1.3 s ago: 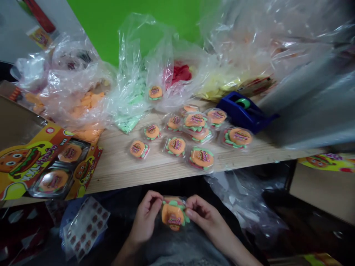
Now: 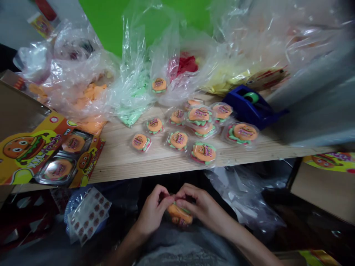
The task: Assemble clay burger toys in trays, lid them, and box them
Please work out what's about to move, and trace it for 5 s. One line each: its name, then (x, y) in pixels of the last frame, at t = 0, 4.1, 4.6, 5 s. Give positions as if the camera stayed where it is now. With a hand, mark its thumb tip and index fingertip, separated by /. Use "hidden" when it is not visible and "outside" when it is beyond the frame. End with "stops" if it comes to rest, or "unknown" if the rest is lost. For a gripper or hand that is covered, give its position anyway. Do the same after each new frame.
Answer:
cardboard display box: hidden (44, 55) (103, 55) (103, 53)
clay burger in clear case: (180, 212) (149, 155) stops
left hand: (171, 198)/(170, 200) (5, 93)/(9, 92) (86, 78)/(73, 68) (193, 103)/(189, 74)
right hand: (175, 201)/(176, 206) (143, 140)/(135, 131) (144, 111)/(136, 84) unknown

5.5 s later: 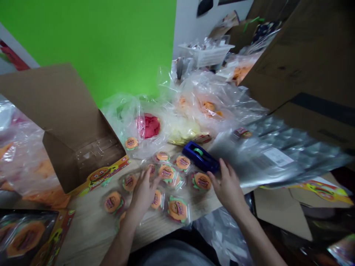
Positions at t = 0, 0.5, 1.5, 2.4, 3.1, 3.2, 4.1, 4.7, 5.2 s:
cardboard display box: (78, 146) (78, 146) (78, 146) (78, 146) (78, 146) (78, 146) (78, 146) (85, 137) (77, 139)
clay burger in clear case: (167, 174) (162, 173) (155, 173) (157, 167) (157, 173) (156, 174) (115, 161) (108, 152) (108, 152)
left hand: (158, 176)/(155, 169) (160, 169)/(152, 166) (155, 169)/(149, 163) (153, 163)/(151, 156) (153, 168)/(149, 156) (155, 169)/(154, 160) (110, 155)/(103, 153) (104, 162)/(102, 150) (117, 171)/(119, 168)
right hand: (210, 169)/(218, 157) (207, 172)/(215, 161) (211, 179)/(206, 183) (175, 184)/(180, 197) (170, 185)/(170, 190) (165, 187)/(167, 186) (203, 168)/(204, 169) (205, 168)/(204, 171) (203, 177)/(205, 181)

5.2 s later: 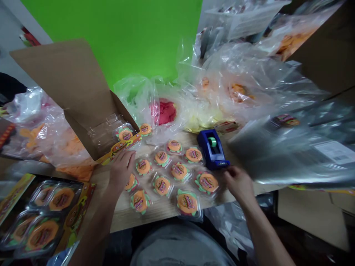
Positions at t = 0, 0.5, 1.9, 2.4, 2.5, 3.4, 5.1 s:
clay burger in clear case: (143, 166) (141, 166) (153, 180) (155, 185) (152, 180) (148, 182) (108, 150)
left hand: (131, 155)/(133, 152) (143, 165)/(135, 161) (143, 177)/(146, 155) (150, 177)/(153, 164) (146, 172)/(150, 163) (145, 166)/(150, 177) (127, 179)/(121, 172)
right hand: (221, 168)/(222, 173) (210, 170)/(209, 176) (173, 177)/(182, 187) (169, 184)/(172, 188) (168, 186)/(175, 193) (169, 193)/(157, 192) unknown

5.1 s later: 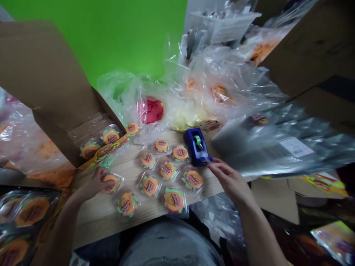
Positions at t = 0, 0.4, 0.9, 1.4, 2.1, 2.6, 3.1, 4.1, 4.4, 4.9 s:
clay burger in clear case: (110, 183) (123, 171) (154, 166) (153, 171) (81, 139) stops
clay burger in clear case: (150, 185) (150, 185) (150, 185) (150, 185) (150, 185) (150, 185) (147, 185) (147, 184) (141, 182) (101, 125)
left hand: (113, 181)/(107, 175) (121, 161)/(120, 160) (150, 158)/(144, 152) (149, 167)/(146, 160) (82, 136)/(74, 137) (130, 169)/(128, 163) (145, 185)/(138, 179) (141, 185)/(138, 173) (133, 182)/(130, 168) (104, 128)/(99, 121)

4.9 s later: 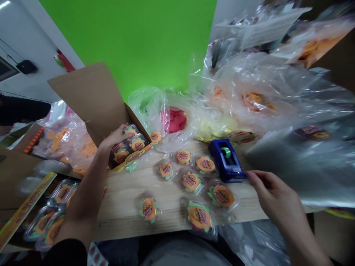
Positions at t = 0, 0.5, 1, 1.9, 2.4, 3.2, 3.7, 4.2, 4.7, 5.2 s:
clay burger in clear case: (166, 169) (166, 169) (171, 171) (186, 178) (187, 184) (116, 114) (127, 125) stops
clay burger in clear case: (191, 181) (191, 181) (191, 181) (191, 181) (191, 181) (191, 181) (191, 181) (193, 182) (184, 166) (188, 173)
left hand: (133, 134)/(128, 129) (165, 169)/(161, 167) unknown
right hand: (247, 172)/(246, 175) (240, 170)/(239, 175) (241, 185)/(245, 193) (200, 191)/(203, 201) (196, 190)/(200, 194) (245, 171)/(235, 171) (240, 169)/(240, 174) (248, 185)/(245, 190) (237, 205)/(230, 210) (205, 189)/(208, 201)

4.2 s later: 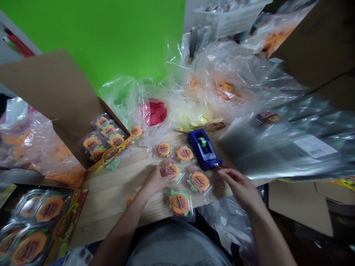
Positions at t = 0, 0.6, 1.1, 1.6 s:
clay burger in clear case: (172, 172) (156, 160) (157, 166) (150, 170)
left hand: (173, 175)/(163, 172) (155, 165)/(153, 156) (161, 176)/(146, 157) (138, 173)/(134, 159)
right hand: (218, 168)/(217, 173) (203, 191)/(199, 195) (176, 180)/(179, 191) (174, 173)/(172, 183)

